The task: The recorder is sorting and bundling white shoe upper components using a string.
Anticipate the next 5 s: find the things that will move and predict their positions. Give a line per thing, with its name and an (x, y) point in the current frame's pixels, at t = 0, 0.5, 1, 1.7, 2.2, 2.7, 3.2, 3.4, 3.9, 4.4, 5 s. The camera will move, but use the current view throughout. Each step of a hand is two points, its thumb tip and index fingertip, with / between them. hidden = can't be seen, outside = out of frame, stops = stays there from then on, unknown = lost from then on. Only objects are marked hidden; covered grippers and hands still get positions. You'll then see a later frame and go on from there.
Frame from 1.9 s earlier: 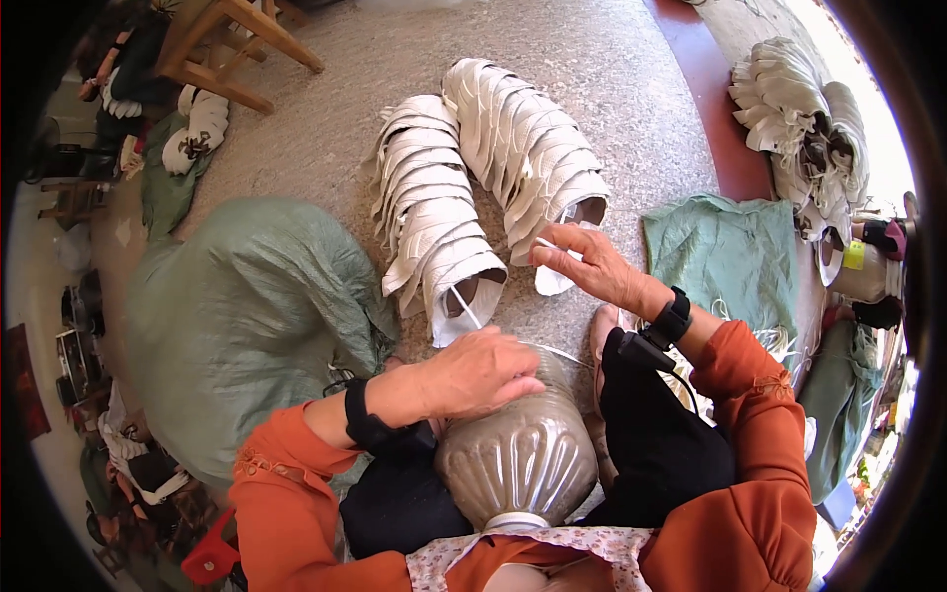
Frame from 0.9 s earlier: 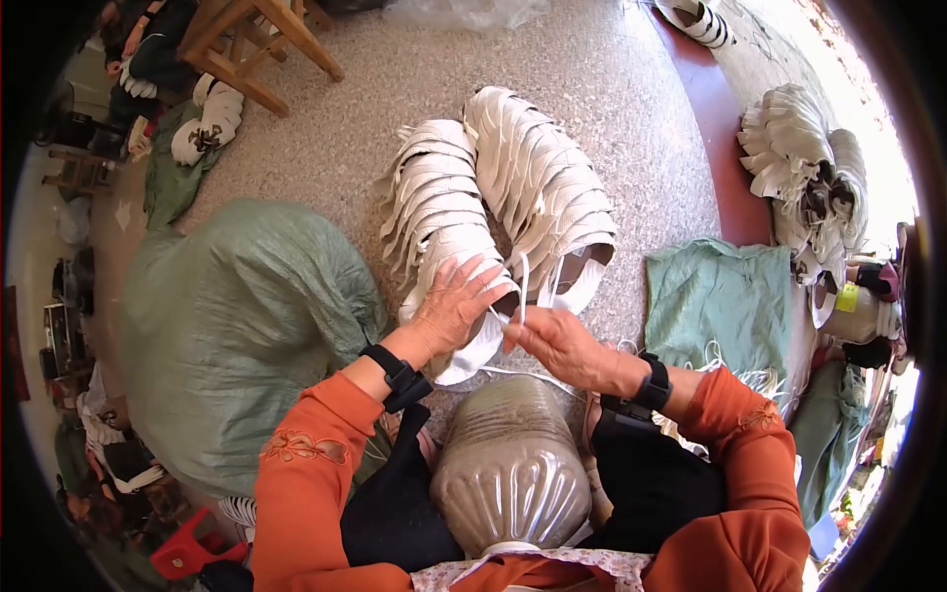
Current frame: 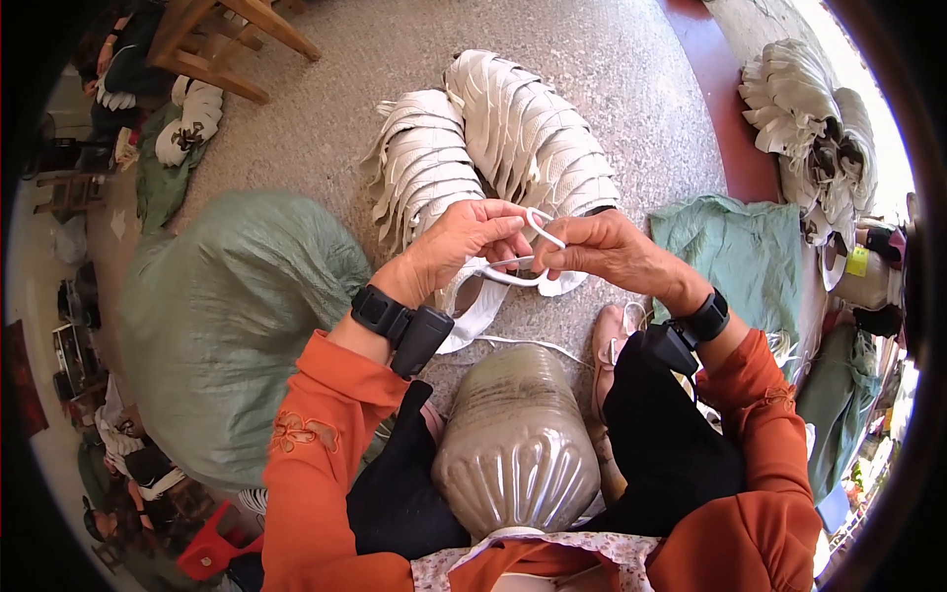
bundle of white shoe uppers: (485, 170) (485, 170) (485, 170) (485, 170) (512, 219) (522, 213) stops
white tying string: (533, 244) (519, 191) (524, 234) (534, 227) (531, 295) (536, 262) (510, 257) (505, 259) (516, 268) (502, 252) (513, 263)
left hand: (519, 218)/(534, 226) (522, 213)/(530, 207) (396, 216)/(388, 222) (529, 200)/(531, 223) (482, 273)/(471, 282) (546, 280)/(547, 255) (506, 225)/(519, 239) (494, 218)/(508, 229) (463, 285)/(476, 278) (506, 255)/(521, 251) (509, 263)/(512, 258)
right hand: (551, 255)/(538, 261) (544, 217)/(537, 207) (627, 252)/(622, 267) (546, 248)/(552, 258) (595, 312)/(591, 322) (585, 220)/(590, 232) (532, 265)/(517, 244) (508, 300)/(512, 276) (527, 264)/(516, 274) (516, 270)/(508, 257) (524, 276)/(520, 261)

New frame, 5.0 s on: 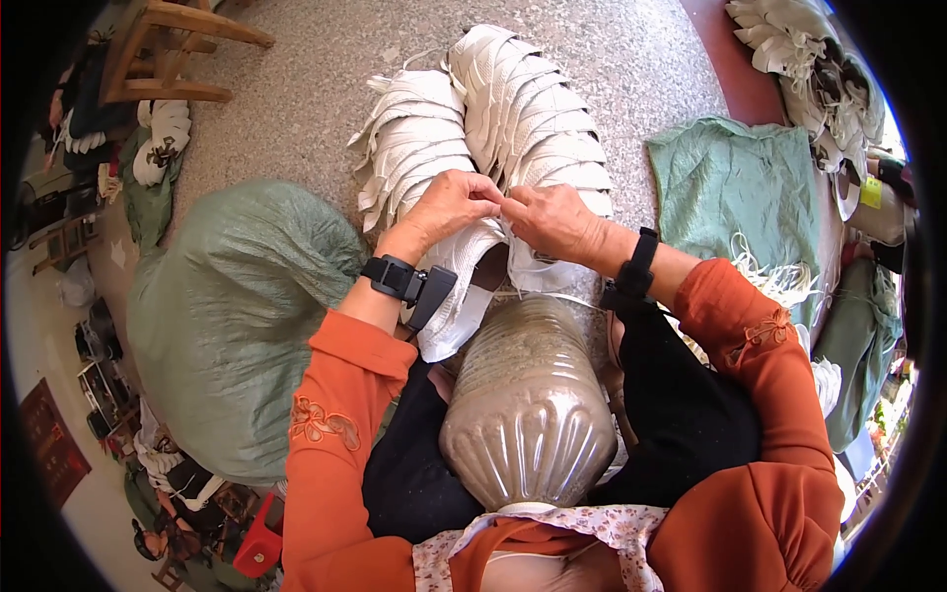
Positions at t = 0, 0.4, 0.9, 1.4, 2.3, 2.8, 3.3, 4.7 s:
bundle of white shoe uppers: (482, 160) (482, 160) (482, 160) (482, 160) (531, 155) (513, 185) (886, 374) (813, 517)
white tying string: (500, 210) (506, 226) (497, 229) (500, 241) (493, 215) (444, 223) (863, 192) (832, 444)
left hand: (496, 211)/(499, 205) (483, 183)/(483, 179) (473, 178)/(476, 171) (470, 166)/(468, 159) (503, 231)/(492, 199) (443, 193)/(441, 183) unknown
right hand: (514, 222)/(507, 207) (531, 258)/(531, 249) (511, 260)/(527, 258) (499, 317)/(523, 310) (605, 251)/(589, 264) (701, 423)/(692, 413) (697, 488)/(689, 464) (851, 438)/(839, 439)

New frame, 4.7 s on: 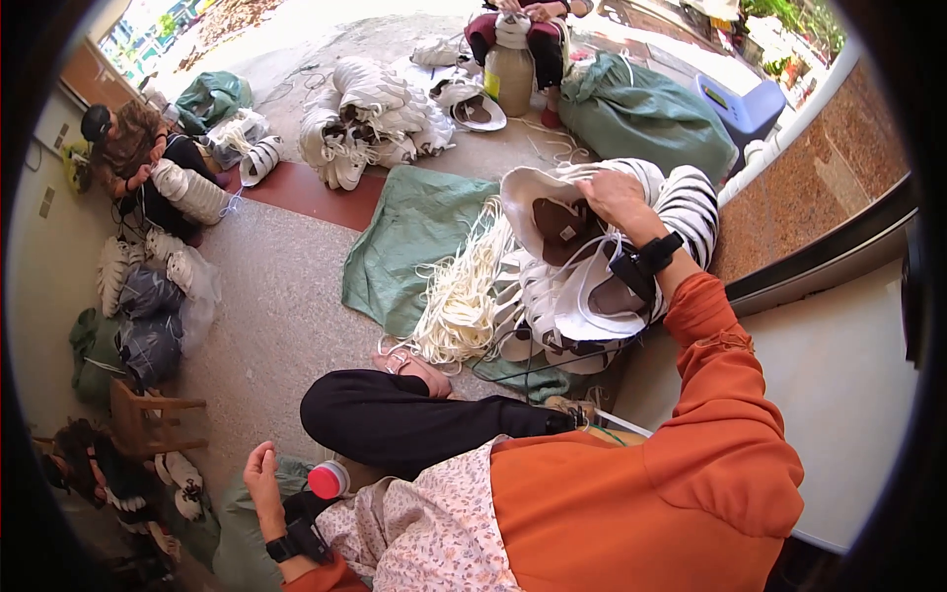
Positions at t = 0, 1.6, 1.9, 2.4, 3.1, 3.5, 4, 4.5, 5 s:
bundle of white shoe uppers: (610, 244) (597, 218) (600, 219) (595, 199) (601, 232) (617, 231) (609, 145) (538, 131) (604, 237)
white tying string: (589, 207) hidden hidden hidden hidden (630, 251) hidden hidden hidden
right hand: (575, 181)/(599, 192) (590, 219)/(591, 218) (553, 226)/(554, 224) (539, 222)/(542, 218) (606, 222)/(611, 219) (622, 233)/(622, 232) (655, 102)/(644, 98) (615, 67)/(622, 61) (656, 202)/(658, 201)

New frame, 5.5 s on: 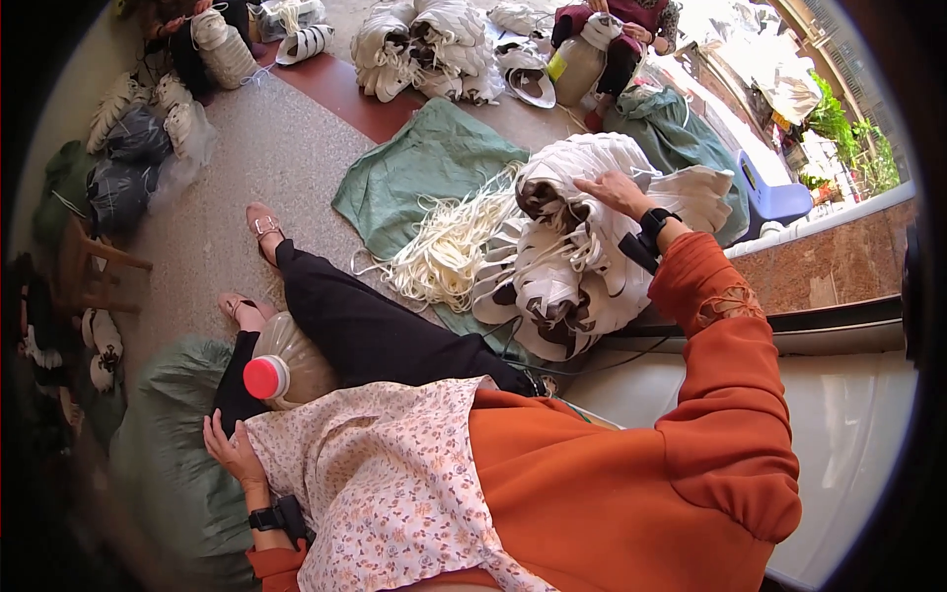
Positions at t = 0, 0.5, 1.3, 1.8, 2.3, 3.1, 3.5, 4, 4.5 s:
bundle of white shoe uppers: (614, 207) (617, 205) (621, 230) (640, 224) (612, 231) (614, 231) (604, 228) (607, 235) (607, 235)
right hand: (575, 192)/(605, 201) (590, 227)/(601, 214) (618, 295)/(621, 287) (661, 227)/(655, 225) (590, 289)/(591, 278) (593, 290)/(601, 287) (642, 205)/(651, 203) (675, 236)/(690, 251) (652, 231)/(693, 244)

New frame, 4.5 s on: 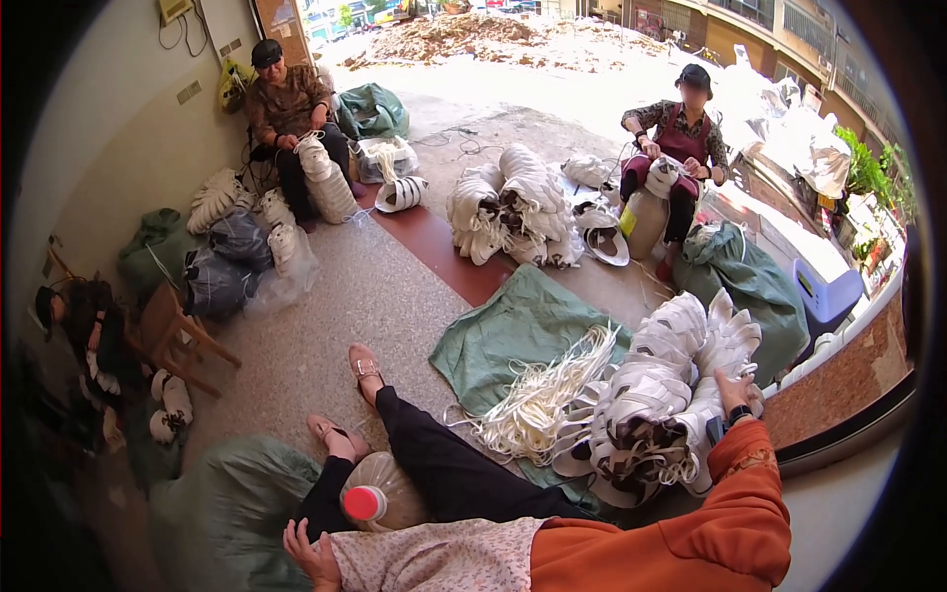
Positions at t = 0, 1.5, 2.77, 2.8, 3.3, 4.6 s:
bundle of white shoe uppers: (678, 385) (687, 393) (670, 395) (669, 396) (679, 405) (557, 478)
right hand: (717, 375)/(756, 377) (725, 382)/(753, 380) (680, 309)/(698, 312) (684, 311)/(700, 314) (727, 341)/(723, 342) (421, 452)/(401, 431)

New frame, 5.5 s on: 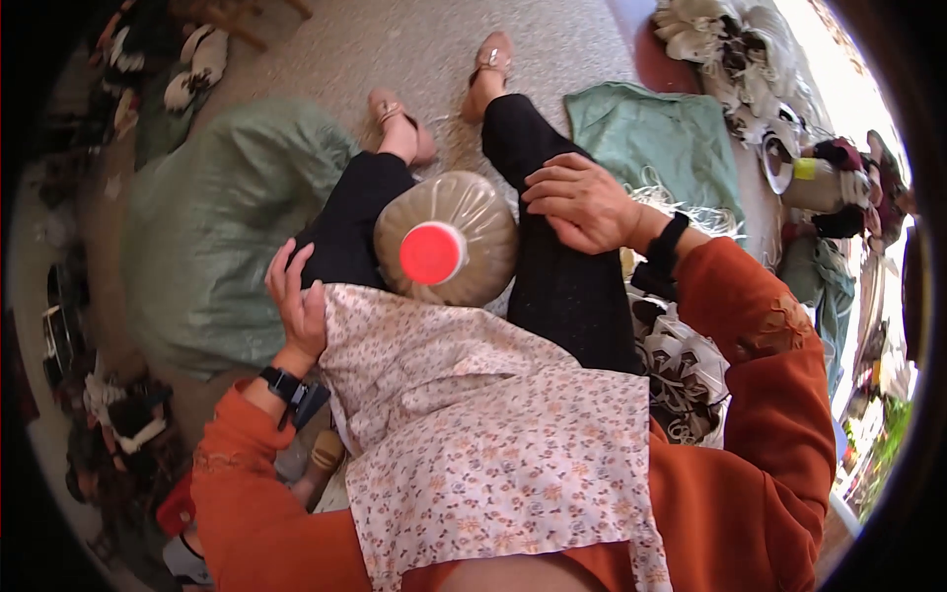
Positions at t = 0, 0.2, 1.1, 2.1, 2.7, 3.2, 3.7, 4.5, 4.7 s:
left hand: (317, 286)/(308, 250) (317, 292)/(307, 259) (322, 273)/(305, 247) (374, 256)/(339, 221) (361, 262)/(331, 231) stops
right hand: (556, 223)/(541, 211) (553, 221)/(535, 213) (545, 213)/(530, 204) (551, 206)/(537, 199) (541, 213)/(529, 207) (538, 212)/(528, 207) stops

